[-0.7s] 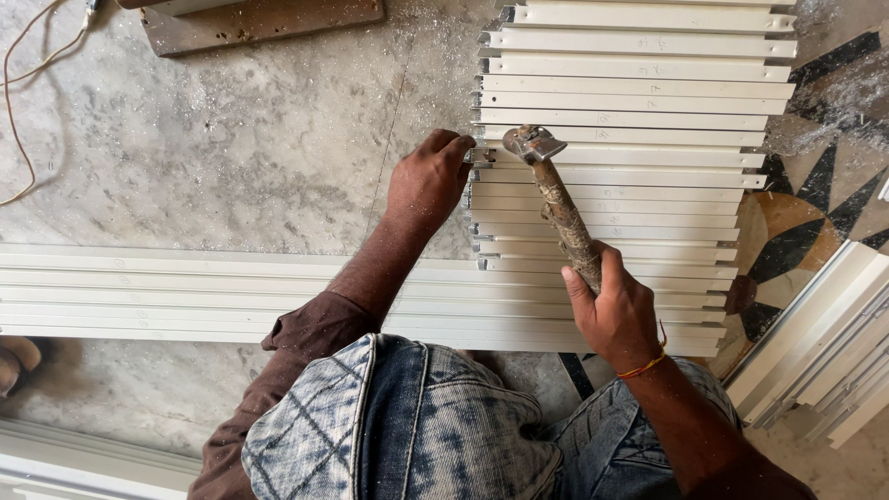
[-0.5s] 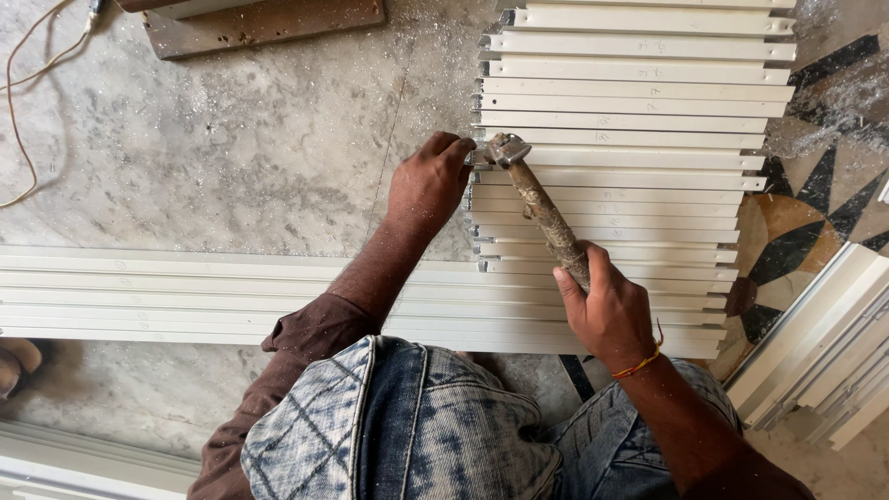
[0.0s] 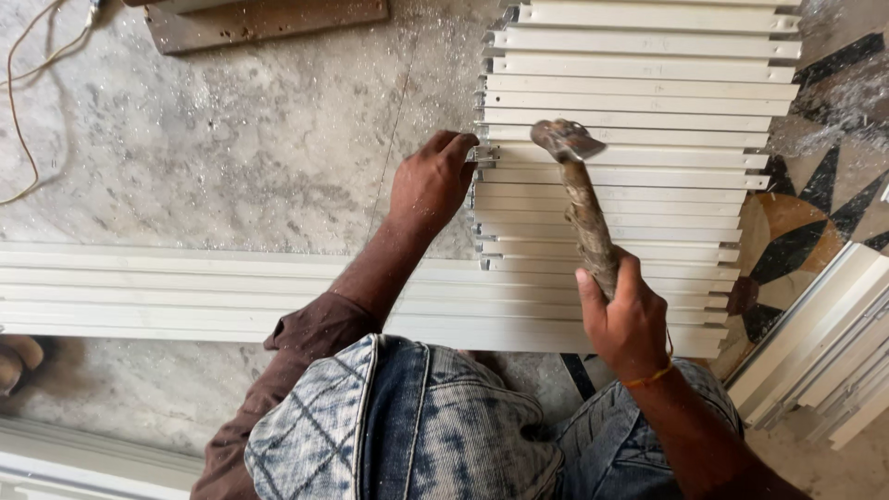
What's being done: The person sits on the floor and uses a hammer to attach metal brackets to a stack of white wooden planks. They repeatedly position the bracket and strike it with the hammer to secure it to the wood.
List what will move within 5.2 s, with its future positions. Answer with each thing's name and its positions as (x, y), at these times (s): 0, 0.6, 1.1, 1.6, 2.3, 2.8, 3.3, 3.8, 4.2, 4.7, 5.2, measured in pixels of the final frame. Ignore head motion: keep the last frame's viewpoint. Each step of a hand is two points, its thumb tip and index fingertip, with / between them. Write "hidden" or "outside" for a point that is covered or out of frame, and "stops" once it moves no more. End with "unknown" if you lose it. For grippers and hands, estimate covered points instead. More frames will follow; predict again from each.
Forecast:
hammer with wooden handle: (583, 203) (589, 216) (592, 214) (579, 216) (546, 247) (595, 236) (587, 234) (583, 233) (576, 234) (560, 239) (536, 268)
small metal bracket: (485, 156) (494, 178) (494, 180) (495, 179) (486, 179) (478, 175) (481, 196) (483, 194) (483, 195) (482, 192) (477, 189)
left hand: (476, 158)/(474, 140) (484, 181)/(484, 167) (483, 183)/(482, 168) (484, 182)/(482, 167) (484, 182)/(484, 168) (472, 191)/(471, 169) (469, 202)/(471, 185) (470, 200)/(472, 182) stops
right hand: (581, 272)/(604, 250) (583, 284)/(606, 262) (584, 283)/(607, 261) (576, 286)/(595, 264) (564, 299)/(582, 278) (592, 302)/(614, 280) (584, 301)/(604, 278) (579, 300)/(599, 279) (574, 300)/(593, 278) (567, 302)/(584, 278) (556, 309)/(573, 283)

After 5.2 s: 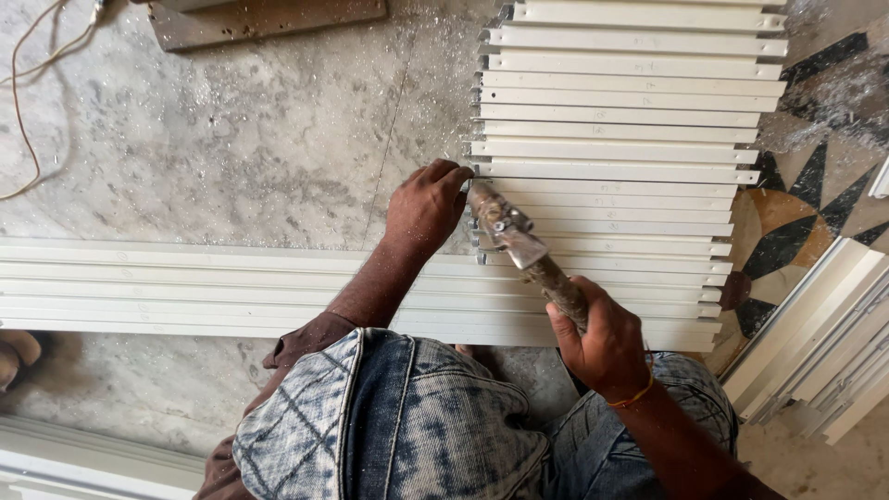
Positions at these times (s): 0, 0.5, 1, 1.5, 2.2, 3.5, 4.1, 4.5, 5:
hammer with wooden handle: (532, 261) (592, 229) (586, 237) (585, 233) (581, 234) (592, 247) (587, 250) stops
small metal bracket: (475, 183) (470, 174) (480, 201) (481, 204) (480, 204) (476, 197) (485, 220) stops
left hand: (465, 189)/(468, 175) (462, 184)/(462, 166) (468, 211)/(466, 193) (468, 209)/(469, 193) (469, 208)/(470, 193) (466, 207)/(465, 187) (472, 226)/(469, 207) stops
right hand: (552, 302)/(569, 276) (586, 294)/(607, 272) (580, 301)/(600, 279) (577, 299)/(596, 277) (574, 299)/(595, 278) (591, 309)/(612, 287) (584, 312)/(604, 289) stops

